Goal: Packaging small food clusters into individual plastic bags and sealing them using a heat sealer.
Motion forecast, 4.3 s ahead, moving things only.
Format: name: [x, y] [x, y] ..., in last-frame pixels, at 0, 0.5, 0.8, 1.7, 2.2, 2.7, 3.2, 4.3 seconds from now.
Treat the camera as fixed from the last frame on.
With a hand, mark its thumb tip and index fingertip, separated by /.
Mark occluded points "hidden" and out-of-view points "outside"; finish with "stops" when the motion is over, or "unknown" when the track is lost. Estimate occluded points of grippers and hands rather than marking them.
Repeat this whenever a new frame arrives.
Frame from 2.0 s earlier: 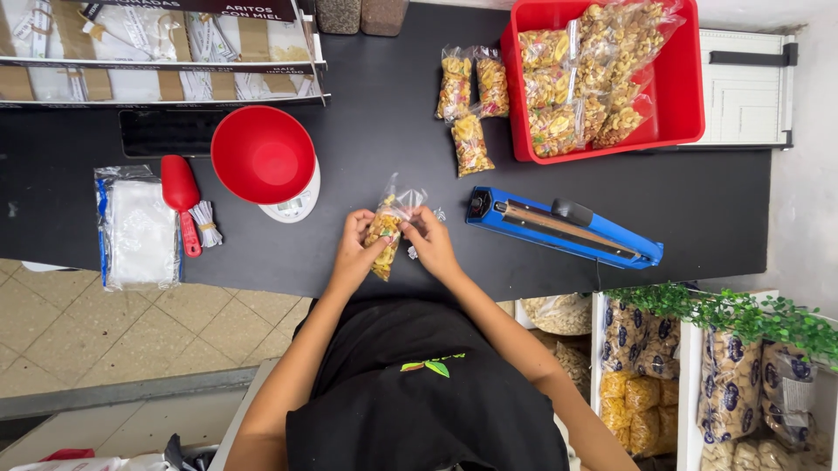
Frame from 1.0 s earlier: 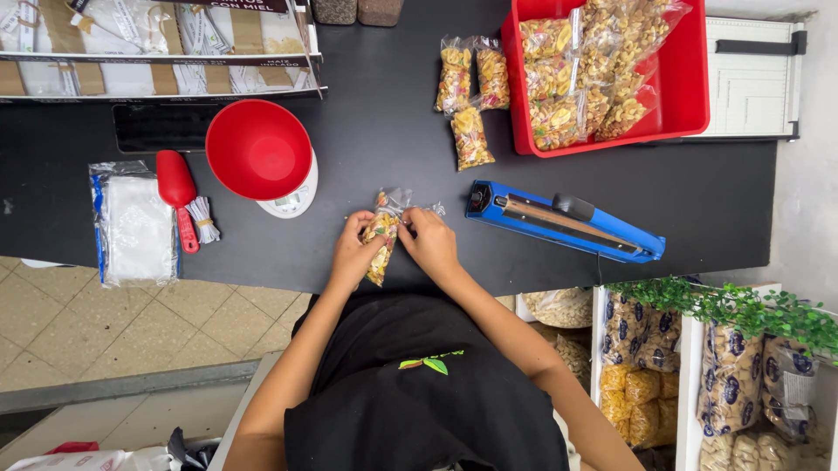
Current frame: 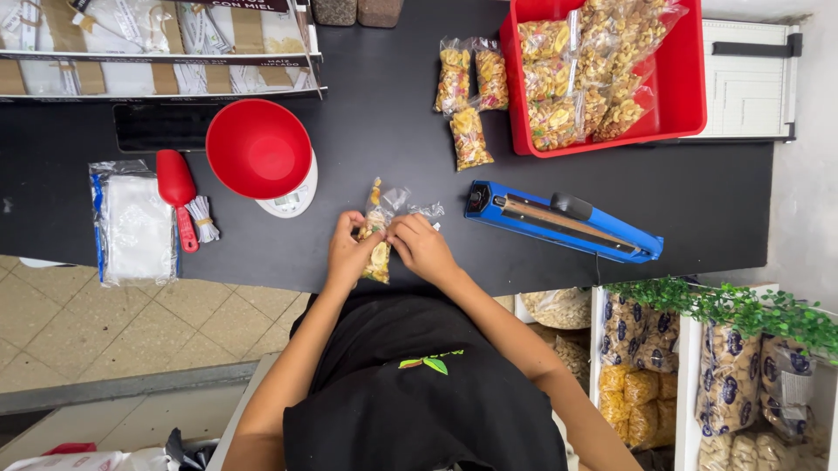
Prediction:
small clear bag of cereal clusters: [376, 242] [374, 235] [377, 237] [384, 240] [388, 240] [387, 242] [394, 249] [402, 243]
left hand: [383, 233]/[364, 221] [380, 225]/[360, 215] [382, 223]/[362, 213] [372, 219]/[371, 220] [373, 223]/[372, 220] [375, 223]/[371, 221] [384, 231]/[384, 230] [386, 250]/[383, 234]
right hand: [387, 235]/[391, 238] [389, 241]/[390, 240] [381, 255]/[390, 216] [390, 234]/[395, 216] [396, 230]/[397, 217] [394, 236]/[394, 218] [398, 232]/[398, 219] [405, 222]/[402, 216]

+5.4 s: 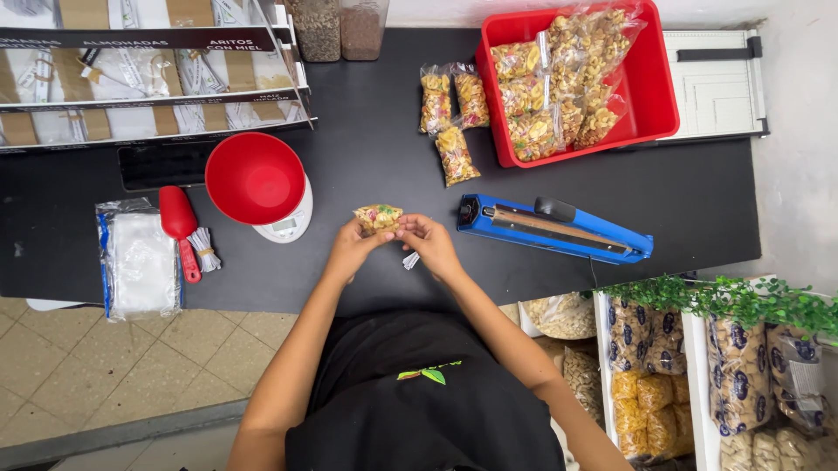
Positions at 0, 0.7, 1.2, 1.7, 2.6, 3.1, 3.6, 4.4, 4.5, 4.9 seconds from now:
small clear bag of cereal clusters: [378, 218] [378, 223] [385, 225] [394, 224] [399, 224] [393, 222] [382, 223] [380, 228] [380, 238] [379, 226]
left hand: [397, 234]/[387, 215] [398, 237]/[386, 219] [394, 245]/[382, 213] [387, 245]/[388, 203] [376, 228]/[374, 229] [372, 230]/[372, 229] [389, 234]/[382, 210] [380, 244]/[379, 220] [377, 245]/[378, 222] [382, 243]/[380, 215]

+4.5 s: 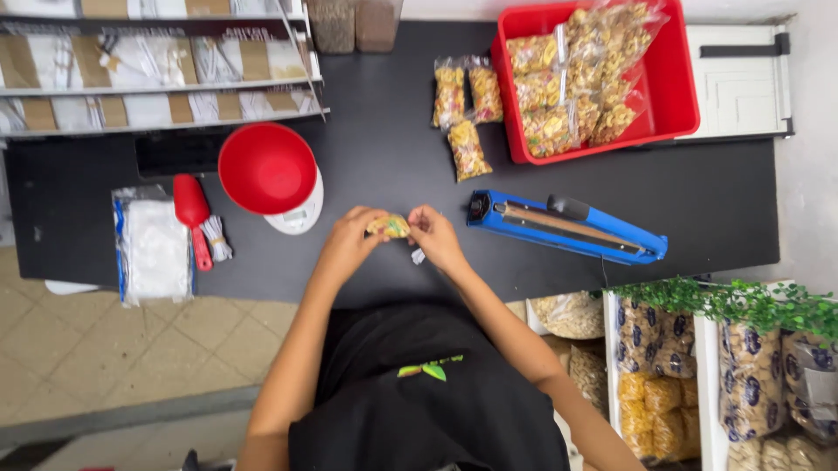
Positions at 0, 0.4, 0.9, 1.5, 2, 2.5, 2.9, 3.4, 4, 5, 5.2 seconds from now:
empty crumpled clear plastic bag: hidden hidden hidden hidden hidden [401, 221] [399, 224] [414, 216] [322, 252] [83, 190] [83, 190]
left hand: [386, 235]/[388, 211] [392, 232]/[390, 204] [396, 229]/[389, 203] [387, 250]/[381, 198] [406, 244]/[405, 209] [404, 240]/[401, 207] [402, 244]/[397, 206] [390, 244]/[379, 201] [329, 257]/[335, 246] [119, 238]/[92, 235] [170, 246]/[162, 237]
right hand: [408, 226]/[407, 220] [410, 221]/[402, 204] [412, 222]/[401, 205] [401, 225]/[401, 204] [405, 220]/[405, 214] [404, 220]/[405, 221] [408, 222]/[408, 224] [446, 206]/[447, 204] [369, 265]/[373, 265] [447, 242]/[444, 226] [443, 237]/[439, 226]

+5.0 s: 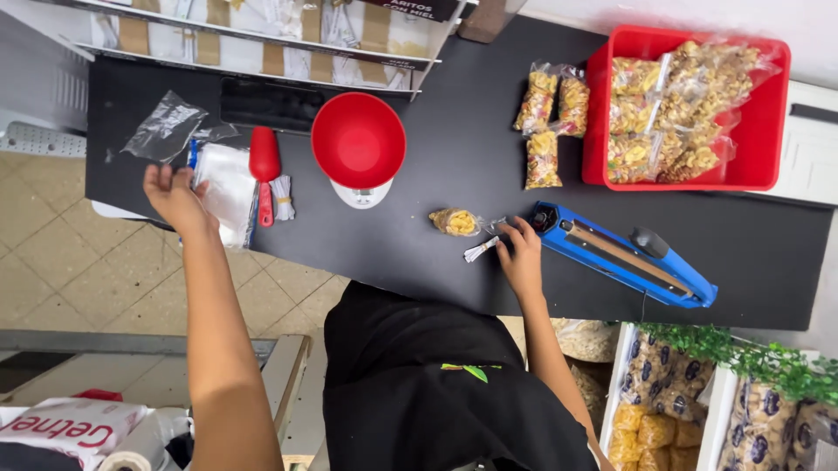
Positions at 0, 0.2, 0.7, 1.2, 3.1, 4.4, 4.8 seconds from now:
small scrap of clear plastic: [494, 225] [491, 220] [498, 205] [312, 187] hidden hidden hidden
left hand: [181, 172]/[154, 163] [233, 190]/[227, 181] [386, 232]/[392, 221] [289, 200]/[293, 192] unknown
right hand: [499, 242]/[500, 226] [494, 236]/[492, 225] [494, 232]/[488, 221] [459, 244]/[452, 234] [472, 224]/[465, 218] [476, 226]/[478, 230] [473, 224]/[477, 228]

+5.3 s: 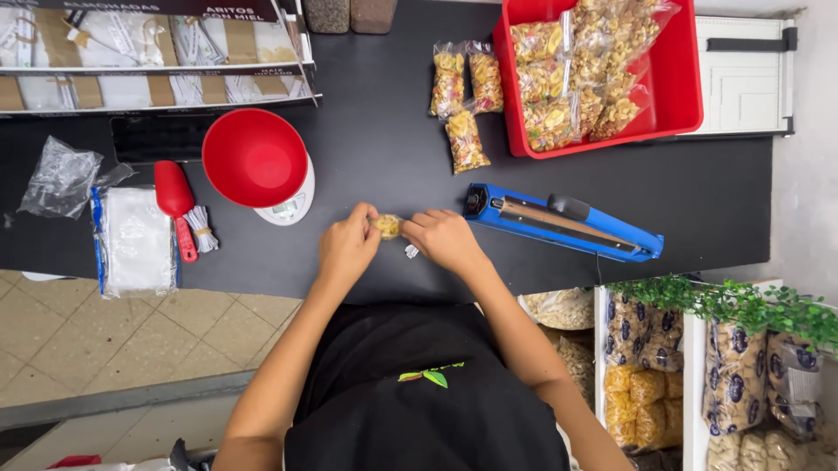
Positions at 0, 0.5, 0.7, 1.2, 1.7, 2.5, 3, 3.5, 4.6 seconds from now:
left hand: [374, 230]/[372, 219] [368, 224]/[371, 206] [364, 219]/[366, 203] [367, 227]/[368, 215] [388, 251]/[378, 193] [395, 244]/[392, 198] [395, 247]/[388, 202] [392, 244]/[391, 211] [388, 248]/[387, 213]
right hand: [403, 232]/[406, 230] [401, 227]/[409, 233] [401, 223]/[404, 225] [402, 225]/[408, 230] [404, 225]/[408, 231] [401, 227]/[393, 216] [387, 211]/[388, 213] [388, 252]/[388, 230] [385, 223]/[385, 222]

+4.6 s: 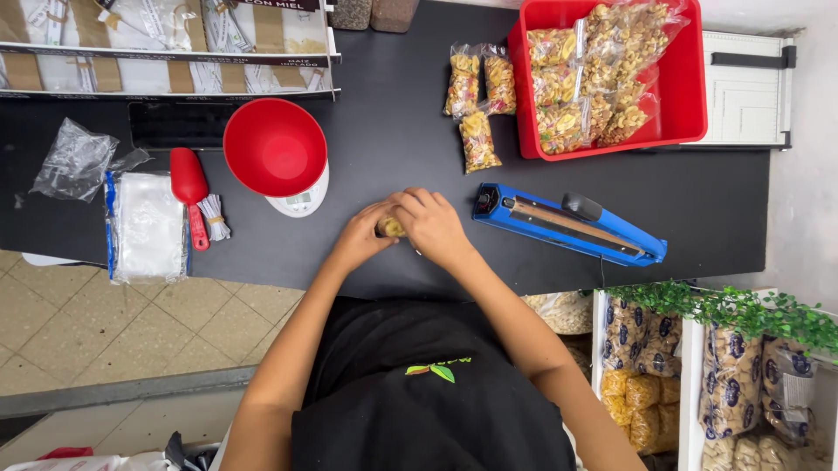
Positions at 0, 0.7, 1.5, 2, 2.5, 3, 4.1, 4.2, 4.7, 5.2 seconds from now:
small clear bag of cereal clusters: [390, 226] [390, 223] [396, 222] [402, 228] [421, 240] [452, 236] [514, 251] [523, 250] [541, 248] [539, 245]
left hand: [397, 242]/[397, 207] [399, 239]/[397, 206] [397, 230]/[398, 213] [399, 211]/[402, 213] [420, 215]/[422, 215] [426, 204]/[435, 213] [525, 228]/[525, 230] [531, 225]/[532, 227] [550, 216]/[544, 214] [533, 209]/[541, 207]
right hand: [398, 216]/[398, 215] [393, 233]/[398, 227] [409, 225]/[417, 226] [423, 216]/[428, 211] [438, 218]/[445, 205] [476, 217]/[487, 220] [492, 275]/[536, 237] [492, 271]/[538, 241] [527, 255]/[549, 235] [530, 254]/[552, 233]

